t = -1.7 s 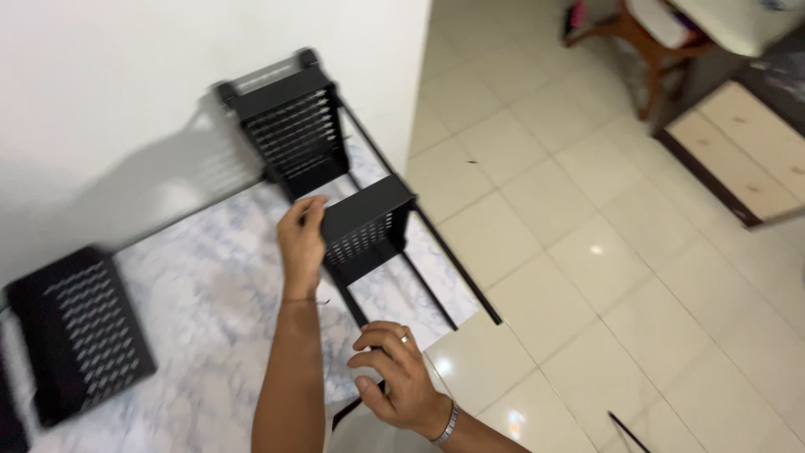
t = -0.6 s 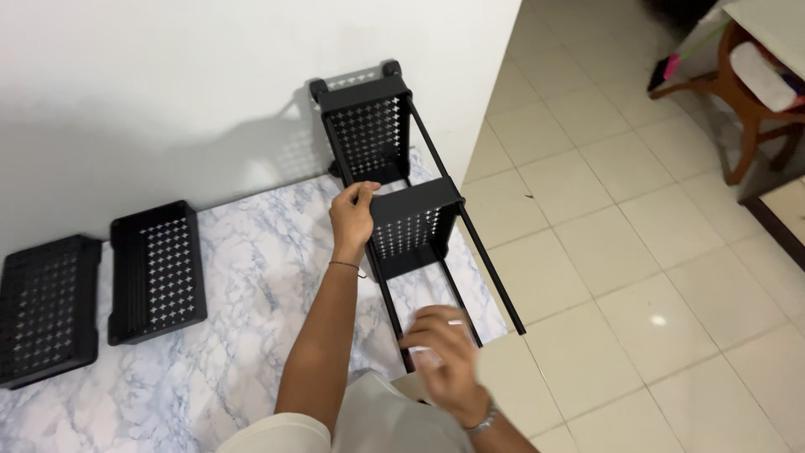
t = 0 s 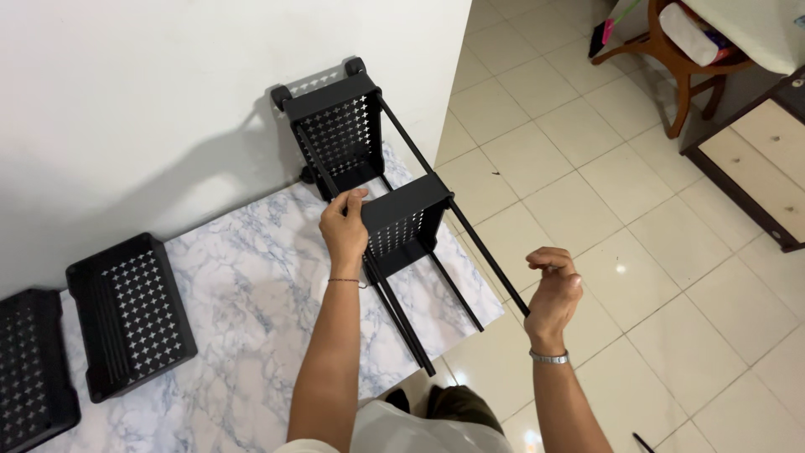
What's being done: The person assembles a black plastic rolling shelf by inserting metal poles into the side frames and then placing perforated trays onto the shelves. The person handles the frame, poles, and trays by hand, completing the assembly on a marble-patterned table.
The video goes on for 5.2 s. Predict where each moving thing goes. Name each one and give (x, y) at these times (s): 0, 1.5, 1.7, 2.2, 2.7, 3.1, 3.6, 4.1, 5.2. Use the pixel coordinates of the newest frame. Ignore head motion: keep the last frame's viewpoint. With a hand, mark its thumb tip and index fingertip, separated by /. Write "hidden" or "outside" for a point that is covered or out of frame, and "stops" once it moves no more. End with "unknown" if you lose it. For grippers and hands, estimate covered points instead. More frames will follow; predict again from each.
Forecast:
black rolling shelf frame with poles: (387, 214) (401, 220) (397, 218) (409, 219) (394, 217) stops
left hand: (355, 191)/(363, 192) (425, 339)/(431, 331) (418, 339)/(430, 334) (435, 325)/(442, 319) (432, 386)/(433, 347) outside/(427, 413) outside outside outside
right hand: (577, 277)/(535, 263) (532, 294)/(521, 308) (524, 295)/(516, 310) (561, 279)/(552, 288) (618, 366)/(610, 359) (594, 423)/(583, 418) outside outside (192, 398)/(191, 396)

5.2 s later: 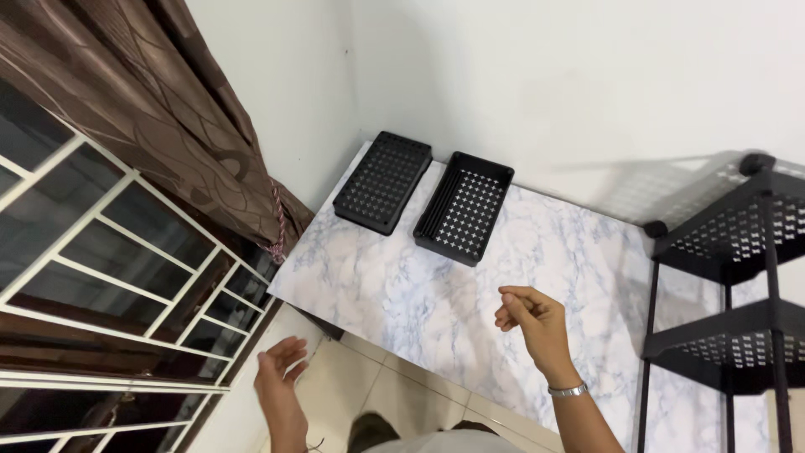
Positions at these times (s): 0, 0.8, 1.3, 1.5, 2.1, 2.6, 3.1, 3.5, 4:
left hand: (260, 353)/(294, 340) (333, 192)/(347, 199) (382, 214)/(393, 221) (396, 236)/(407, 244) (434, 277)/(444, 287) (570, 378)/(576, 384) outside outside outside
right hand: (508, 299)/(500, 295) (469, 277)/(467, 272) (424, 321)/(429, 315) (421, 318)/(428, 309) (497, 402)/(504, 389) outside outside outside outside

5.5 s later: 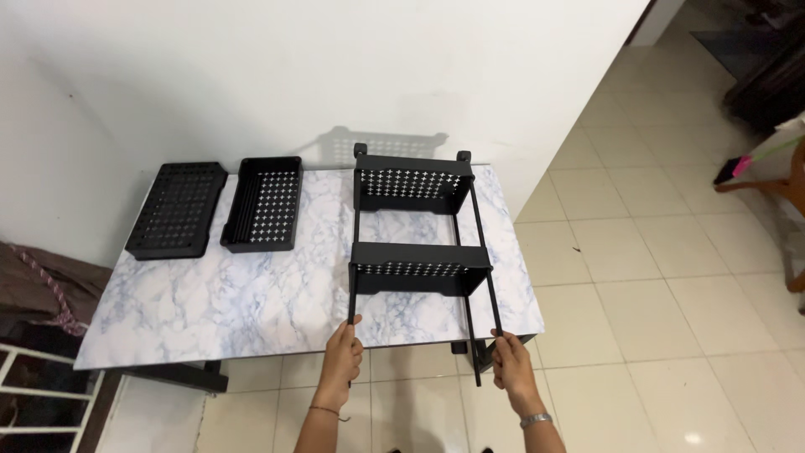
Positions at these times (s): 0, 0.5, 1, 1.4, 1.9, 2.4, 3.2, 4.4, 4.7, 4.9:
black rolling shelf frame with poles: (418, 252) (420, 240) (425, 220) (433, 217) (435, 221) (433, 223) (418, 236) (426, 224) stops
left hand: (350, 326)/(363, 320) (358, 308)/(362, 302) (365, 279)/(376, 285) (376, 261)/(386, 273) (378, 253)/(387, 261) (378, 240)/(387, 247) (360, 328)/(366, 320) (373, 306)/(373, 295) (375, 305)/(376, 297) (373, 304)/(367, 289)
right hand: (500, 340)/(490, 336) (496, 315)/(487, 313) (505, 282)/(492, 293) (512, 264)/(507, 280) (505, 243)/(501, 259) (501, 237)/(490, 250) (501, 322)/(493, 318) (502, 299)/(500, 289) (500, 296)/(500, 288) (506, 297)/(506, 287)

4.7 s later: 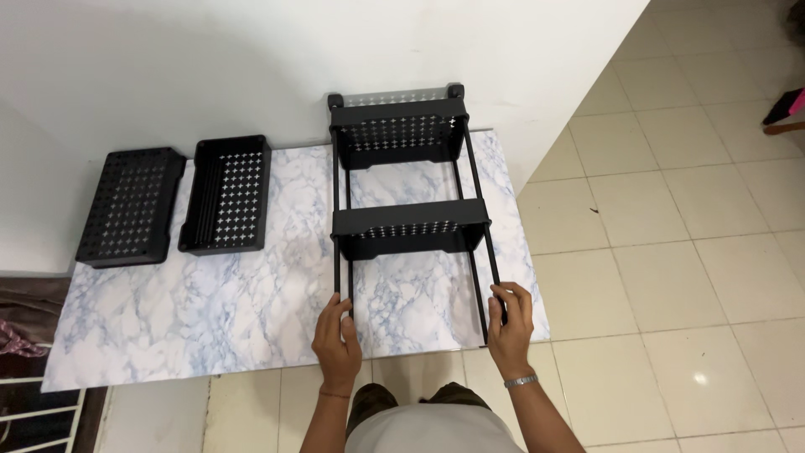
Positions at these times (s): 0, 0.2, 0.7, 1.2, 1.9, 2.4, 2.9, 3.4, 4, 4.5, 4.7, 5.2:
black rolling shelf frame with poles: (407, 214) (413, 214) (413, 218) (411, 212) (411, 226) (410, 219) (422, 221) (429, 222) (427, 225) (424, 228) (419, 216) (409, 209)
left hand: (345, 316)/(349, 302) (343, 314)/(338, 294) (361, 347)/(348, 335) (358, 339)/(354, 334) (330, 292)/(340, 288) (341, 208)/(335, 203) (353, 171)/(362, 187) (357, 146)/(359, 161) (356, 142)/(357, 157) (350, 142)/(350, 155) (352, 141)/(351, 155) (331, 148)/(333, 150)
right hand: (493, 298)/(494, 288) (501, 298)/(501, 285) (491, 337)/(496, 334) (484, 324)/(491, 318) (512, 266)/(501, 265) (475, 207)/(482, 207) (480, 181)/(489, 194) (482, 157)/(490, 169) (478, 151)/(488, 163) (564, 174)/(514, 171) (496, 219)/(498, 210) (493, 263)/(482, 267)

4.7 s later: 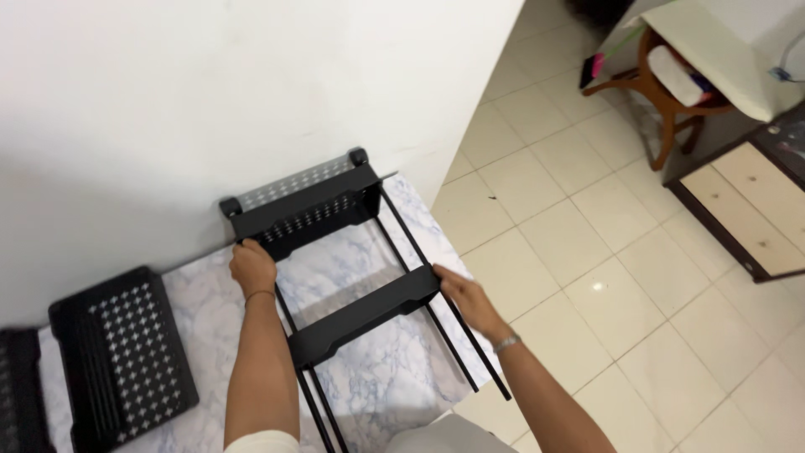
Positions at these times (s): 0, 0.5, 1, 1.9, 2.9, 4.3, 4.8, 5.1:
left hand: (247, 236)/(250, 248) (227, 263)/(230, 262) (301, 401)/(315, 388) (300, 370)/(315, 366) outside outside outside outside
right hand: (440, 281)/(435, 265) (452, 326)/(440, 329) (449, 304)/(452, 324) (446, 289)/(447, 309) (480, 368)/(474, 382) outside outside outside

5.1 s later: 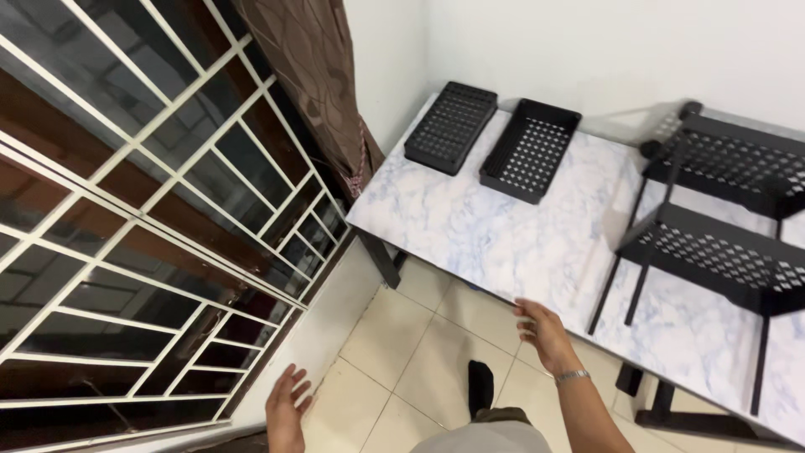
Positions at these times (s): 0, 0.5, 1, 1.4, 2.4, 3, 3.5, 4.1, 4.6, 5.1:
black perforated tray: (450, 127) (450, 127) (450, 127) (450, 127) (433, 136) (432, 147) (437, 165) (439, 229) (435, 326) (450, 313)
left hand: (287, 379)/(294, 367) (310, 289)/(316, 283) (340, 216)/(348, 215) (388, 153)/(396, 156) (400, 164)/(400, 164) (389, 170)/(397, 172) (386, 184)/(395, 188) (366, 217)/(376, 221) (372, 276)/(382, 278) (380, 295)/(385, 288)
right hand: (527, 303)/(514, 302) (497, 207)/(485, 209) (531, 193)/(521, 196) (542, 195)/(535, 198) (485, 241)/(483, 244) (464, 275)/(471, 277) (523, 308)/(524, 307) (552, 272)/(532, 272) (530, 335)/(513, 332) (517, 356)/(520, 345)

